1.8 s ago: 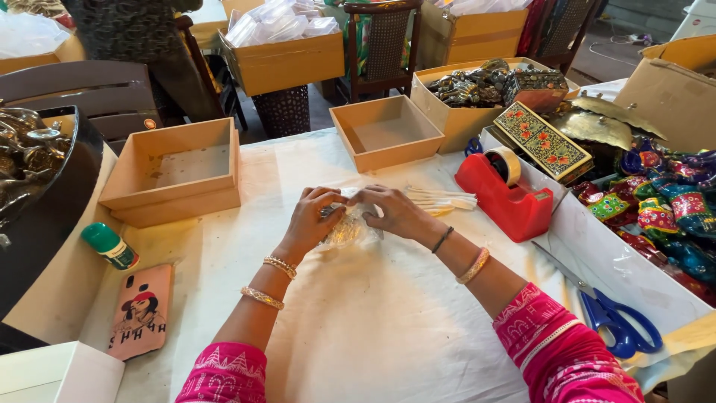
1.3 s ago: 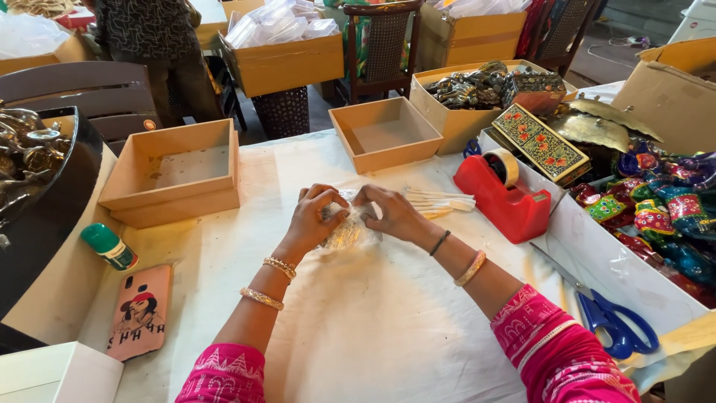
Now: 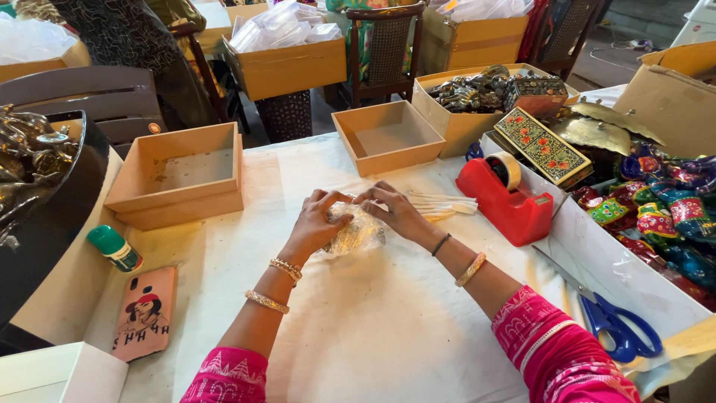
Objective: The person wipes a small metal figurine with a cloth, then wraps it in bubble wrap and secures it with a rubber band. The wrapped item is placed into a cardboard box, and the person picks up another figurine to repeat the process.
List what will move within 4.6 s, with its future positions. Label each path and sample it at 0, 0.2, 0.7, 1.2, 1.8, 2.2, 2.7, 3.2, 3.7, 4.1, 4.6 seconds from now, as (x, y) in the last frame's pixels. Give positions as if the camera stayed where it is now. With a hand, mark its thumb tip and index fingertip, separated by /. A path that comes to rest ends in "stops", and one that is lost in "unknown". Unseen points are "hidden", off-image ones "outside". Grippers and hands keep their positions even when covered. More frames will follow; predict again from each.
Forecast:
right hand: (365, 203)/(360, 197) (379, 184)/(376, 177) (550, 163)/(555, 163) (541, 183)/(548, 185) (551, 183)/(553, 185) (550, 185)/(551, 187) (557, 193)/(563, 188) (548, 223)/(547, 221) (462, 204)/(470, 202) (353, 198)/(359, 193) (347, 204)/(347, 191)

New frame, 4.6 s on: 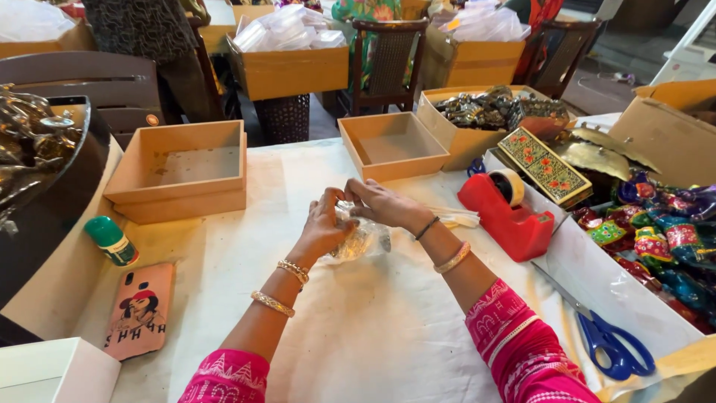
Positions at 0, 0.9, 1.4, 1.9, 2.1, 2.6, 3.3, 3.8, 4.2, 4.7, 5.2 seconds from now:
metal figurine in clear plastic wrap: (360, 236) (360, 233) (356, 234) (363, 235) (362, 230) (360, 231) (360, 232) (362, 227) stops
left hand: (355, 225)/(344, 200) (354, 227)/(346, 209) (350, 214)/(342, 205) (359, 237)/(355, 223) (356, 229)/(351, 218) (359, 248)/(356, 211) (358, 253)/(359, 220) stops
right hand: (350, 214)/(351, 201) (369, 193)/(361, 192) (353, 220)/(351, 203) (357, 208)/(353, 201) (364, 211)/(364, 201) (365, 223)/(367, 216) (368, 222)/(368, 215) (416, 166)/(418, 164) (535, 192)/(543, 191) (536, 207)/(541, 206) (545, 197)/(546, 195)

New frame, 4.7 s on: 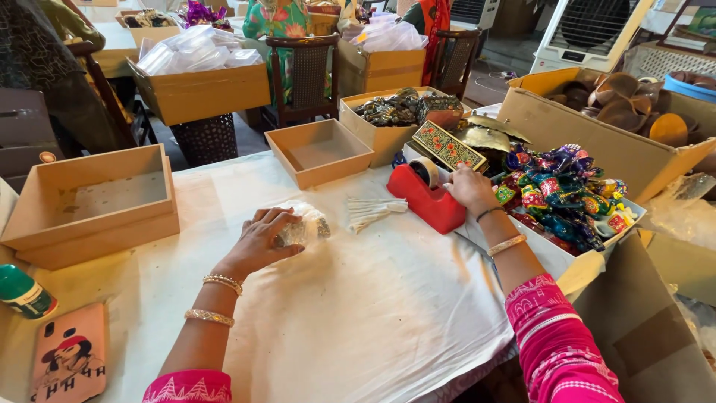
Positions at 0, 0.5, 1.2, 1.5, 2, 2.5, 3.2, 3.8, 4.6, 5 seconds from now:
left hand: (303, 250)/(298, 222) (301, 249)/(296, 221) (301, 248)/(296, 219) (301, 248)/(293, 220) (302, 248)/(292, 222) (299, 250)/(291, 221) (298, 247)/(292, 210) (277, 217)/(273, 199) (276, 208)/(278, 207) (276, 207)/(284, 205)
right hand: (448, 186)/(452, 185) (454, 175)/(454, 174) (458, 195)/(461, 197) (452, 217)/(454, 219) (334, 201)/(340, 202) (300, 210)/(307, 207) (308, 227)/(303, 209) (298, 235)/(284, 207) (326, 186)/(302, 186) (325, 188)/(310, 185)

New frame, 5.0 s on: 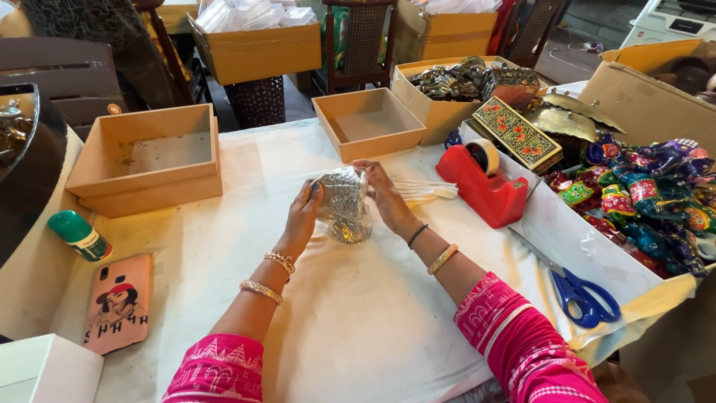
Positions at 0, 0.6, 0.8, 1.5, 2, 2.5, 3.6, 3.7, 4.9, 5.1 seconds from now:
metal figurine in clear plastic wrap: (343, 204) (344, 204) (346, 207) (348, 212) (353, 213) (313, 201) (187, 210) (192, 208) (208, 196) (208, 196)
left hand: (319, 185)/(328, 184) (313, 180)/(327, 184) (314, 183)/(325, 182) (314, 184)/(328, 187) (329, 188)/(333, 186) (295, 181)/(297, 184) (128, 185)/(133, 181) (134, 178)/(139, 172) (211, 162)/(209, 164) (212, 160)/(209, 159)
right hand: (372, 170)/(357, 165) (368, 170)/(352, 167) (363, 169)/(350, 166) (354, 181)/(339, 176) (377, 164)/(356, 169) (357, 201)/(353, 209) (356, 215)/(359, 221) stops

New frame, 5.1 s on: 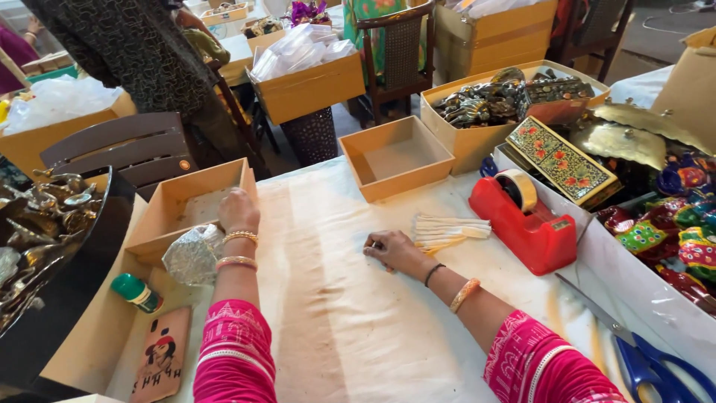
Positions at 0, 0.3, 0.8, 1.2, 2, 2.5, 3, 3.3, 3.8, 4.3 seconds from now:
metal figurine in clear plastic wrap: (195, 255) (195, 255) (195, 255) (195, 255) (195, 255) (195, 255) (195, 255) (204, 263) (158, 211) (156, 228)
shallow brown cardboard box: (194, 206) (185, 192) (269, 151) (294, 167) (299, 177) (302, 178) (302, 185) stops
left hand: (245, 199)/(243, 198) (231, 180)/(228, 177) (313, 151)/(312, 144) (342, 161)/(336, 155) (349, 166)/(346, 164) (362, 175)/(346, 170) (238, 247)/(216, 216) (226, 251)/(204, 221) (184, 188)/(143, 174) (191, 204)/(156, 195)

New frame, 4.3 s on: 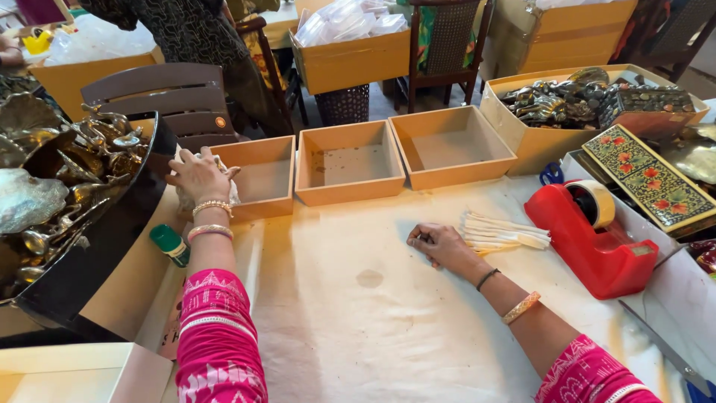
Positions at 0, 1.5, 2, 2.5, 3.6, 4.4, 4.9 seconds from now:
small white cloth: (503, 235) (503, 235) (503, 235) (474, 249) (432, 236) (378, 291) (384, 243)
brass peacock figurine: hidden hidden hidden hidden (408, 230) (366, 249) (361, 258)
left hand: (235, 170)/(202, 156) outside unknown
right hand: (409, 242)/(411, 246) (416, 246)/(416, 246) (438, 250)/(440, 238) (461, 234)/(460, 224) (435, 202)/(407, 198) (371, 291)/(369, 269) (393, 256)/(391, 243)

